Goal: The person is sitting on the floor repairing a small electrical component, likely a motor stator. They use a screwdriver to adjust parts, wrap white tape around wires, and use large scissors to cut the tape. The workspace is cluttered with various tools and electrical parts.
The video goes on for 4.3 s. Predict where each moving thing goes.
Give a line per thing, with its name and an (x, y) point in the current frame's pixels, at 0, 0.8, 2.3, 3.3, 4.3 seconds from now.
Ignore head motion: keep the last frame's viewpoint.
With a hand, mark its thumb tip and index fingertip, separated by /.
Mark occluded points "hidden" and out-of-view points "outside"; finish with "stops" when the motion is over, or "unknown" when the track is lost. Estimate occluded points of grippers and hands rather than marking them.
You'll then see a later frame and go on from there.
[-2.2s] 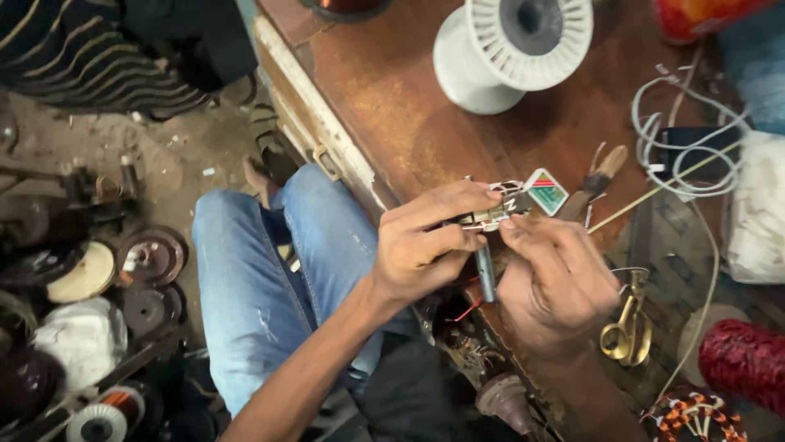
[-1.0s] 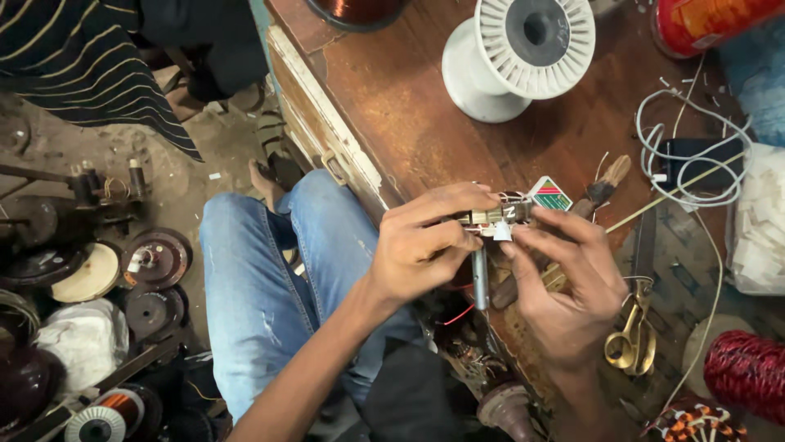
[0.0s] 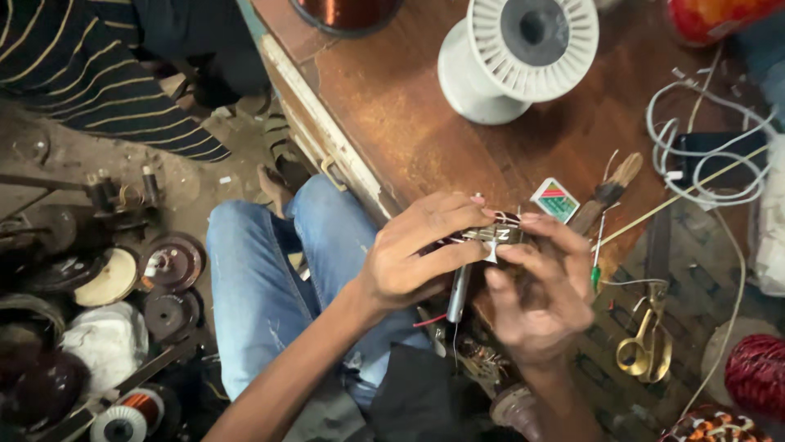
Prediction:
fan motor stator with metal shaft: (481, 235) (484, 237) (488, 220) (486, 222) (482, 222)
small white insulation paper piece: (489, 252) (489, 258) (500, 251) (499, 245) (501, 230)
left hand: (476, 262)/(479, 240) (466, 245)/(455, 245) (476, 231)/(475, 216) (476, 234)/(475, 220) (472, 237)/(480, 222)
right hand: (486, 262)/(501, 249) (481, 261)/(497, 261) (507, 259)/(507, 250) (513, 260)/(506, 240) (513, 249)/(502, 233)

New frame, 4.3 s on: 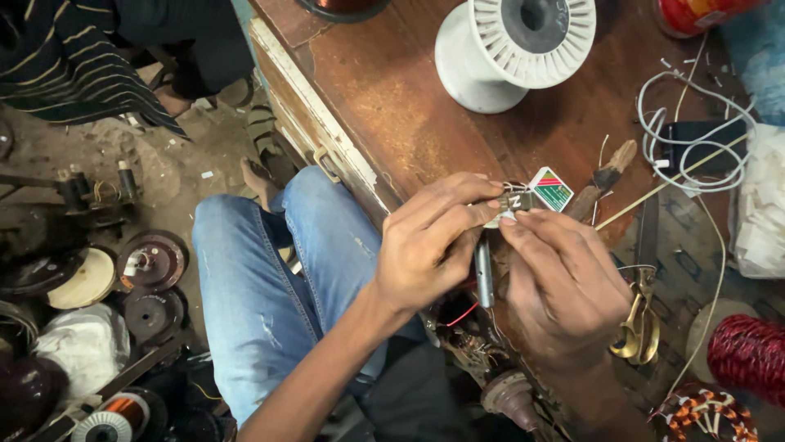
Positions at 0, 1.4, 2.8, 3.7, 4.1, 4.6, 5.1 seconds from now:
fan motor stator with metal shaft: (493, 206) (496, 206) (486, 196) (501, 165) (495, 168) (497, 156) (497, 156)
small white insulation paper piece: (508, 216) (512, 220) (509, 209) (639, 242) stops
white insulation paper strip: hidden hidden hidden hidden hidden (691, 225) (549, 257)
left hand: (482, 222)/(493, 206) (477, 239)/(492, 217) (471, 216)/(484, 202) (513, 190)/(510, 190) (479, 214)/(493, 190) (486, 217)/(489, 176) (537, 257)/(542, 222)
right hand: (523, 233)/(514, 217) (529, 243)/(517, 223) (514, 245)/(514, 212) (704, 226)/(706, 213) (676, 195)/(685, 181) (714, 245)/(724, 239) (581, 272)/(585, 254)

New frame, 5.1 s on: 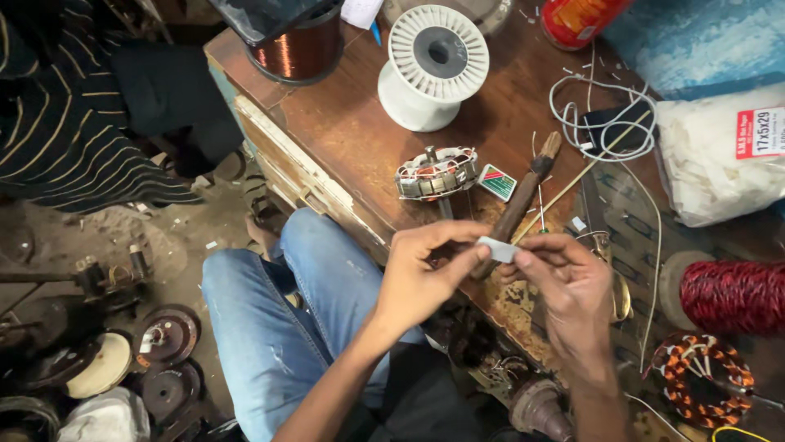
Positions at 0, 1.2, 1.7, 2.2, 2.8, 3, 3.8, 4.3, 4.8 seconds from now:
large brass-handled scissors: (601, 252) (563, 314) (491, 349) (436, 330) (432, 329) (433, 328) (619, 279) (591, 201) (535, 260)
small white insulation paper piece: (578, 225) (578, 225) (578, 225) (578, 225) (578, 225) (578, 225) (578, 225) (559, 210) hidden
white insulation paper strip: (497, 249) (438, 226) (424, 256) (416, 261) (416, 267) (415, 266) (418, 259) (443, 276) (464, 281)
left hand: (483, 248)/(480, 218) (431, 239)/(430, 218) (418, 262)/(416, 243) (410, 264)/(410, 246) (411, 269)/(413, 251) (411, 270)/(411, 253) (410, 261)/(416, 252) (441, 283)/(437, 254) (453, 285)/(452, 266)
right hand: (529, 259)/(530, 243) (541, 349)/(535, 351) (475, 382)/(471, 390) (427, 375)/(419, 369) (424, 367)/(417, 366) (424, 370)/(420, 369) (581, 301)/(567, 308) (561, 219)/(578, 219) (482, 294)/(500, 284)

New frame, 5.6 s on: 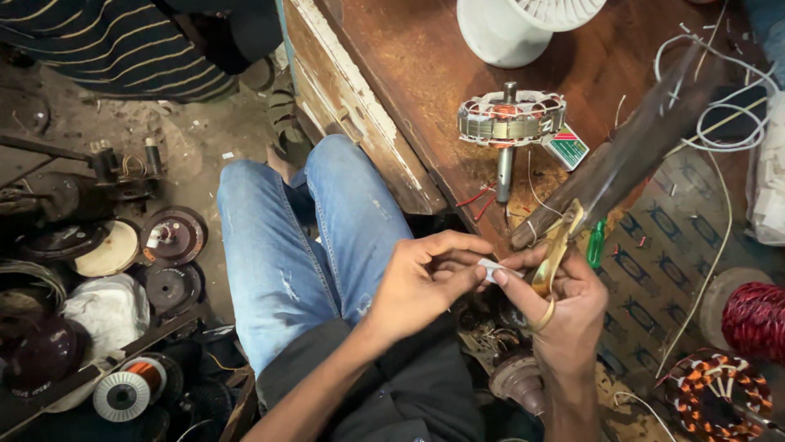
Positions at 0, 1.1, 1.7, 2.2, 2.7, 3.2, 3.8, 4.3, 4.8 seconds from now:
large brass-handled scissors: (572, 221) (572, 211) (568, 206) (559, 205) (592, 264) (472, 304) (490, 301) stops
white insulation paper strip: (493, 269) (495, 263) (492, 260) (487, 264) (481, 241) (484, 229) (507, 228) stops
left hand: (483, 271)/(488, 248) (474, 264)/(479, 228) (474, 265)/(471, 216) (479, 276)/(481, 227) (460, 247)/(460, 212) (470, 234)/(474, 213) (488, 236)/(493, 214) (489, 232)/(494, 210) (495, 233)/(500, 210)
right hand: (500, 276)/(521, 259) (494, 271)/(516, 248) (492, 270)/(516, 247) (496, 273)/(513, 247) (533, 298)/(536, 292) (455, 349)/(451, 342) (462, 336)/(464, 340) (468, 334)/(467, 340) (468, 331)/(465, 337)

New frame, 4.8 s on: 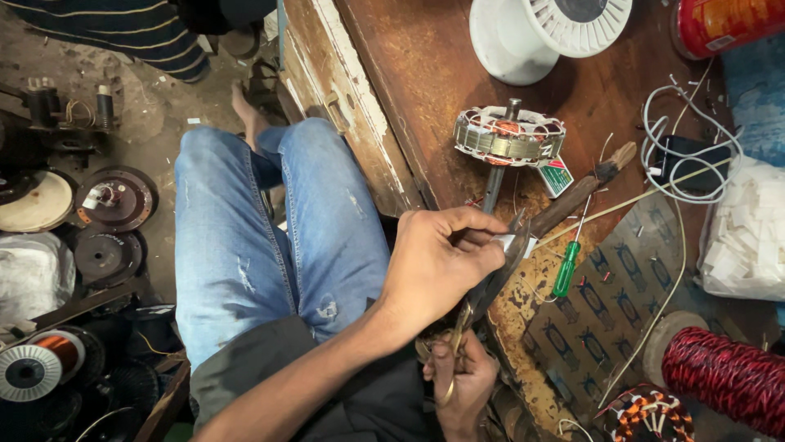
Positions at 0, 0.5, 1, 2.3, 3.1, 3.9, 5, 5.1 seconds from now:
large brass-handled scissors: (467, 311) (482, 319) (643, 282) (485, 317) (459, 305) (579, 326) (581, 312) (581, 312)
white insulation paper strip: (509, 244) (534, 241) (542, 284) (518, 245) (494, 233) (501, 256) (509, 280) (513, 272)
left hand: (495, 248)/(501, 227) (525, 247)/(533, 228) (527, 279)/(560, 229) (506, 251)/(516, 227) (484, 235)/(493, 218) (491, 260)/(499, 243) (491, 287)/(508, 266) (495, 279)/(512, 258)
right hand: (440, 340)/(435, 345) (457, 337)/(451, 354) (556, 289)/(577, 291) (468, 348)/(453, 344) (434, 333)/(431, 343) (554, 354)/(572, 358) (498, 288)/(520, 271) (507, 276)/(526, 264)

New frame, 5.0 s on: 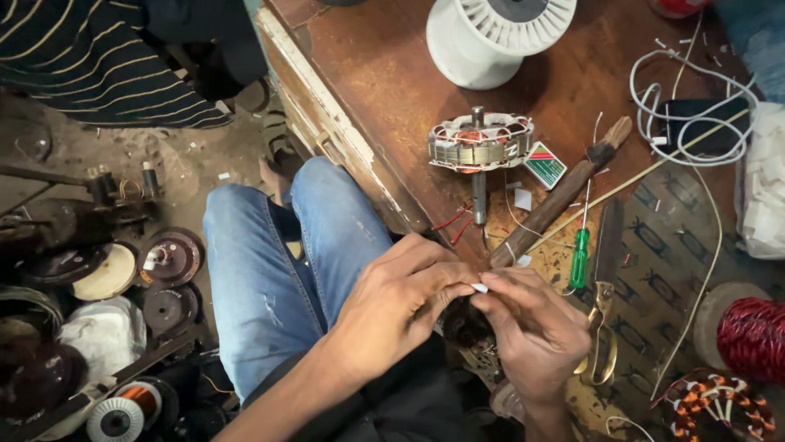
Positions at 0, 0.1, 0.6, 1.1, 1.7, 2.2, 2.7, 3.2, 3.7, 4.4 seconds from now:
white insulation paper strip: (480, 287) (483, 279) (503, 167) (500, 166) (501, 169) (496, 169) (496, 166) (494, 164) (495, 164) (523, 179)
left hand: (458, 298)/(469, 275) (462, 289)/(473, 267) (487, 180)/(492, 119) (489, 171)/(492, 124) (486, 167)/(489, 133) (485, 170)/(486, 131) (483, 173)/(485, 133) (480, 176)/(480, 139) (480, 178)/(479, 141) (484, 184)/(472, 151)
right hand: (477, 295)/(493, 275) (483, 282)/(499, 267) (512, 174)/(522, 166) (508, 175)/(515, 165) (511, 179)/(515, 174) (505, 178)/(513, 177) (503, 173)/(514, 162) (500, 172)/(509, 160) (502, 174)/(510, 165) (526, 187)/(529, 180)

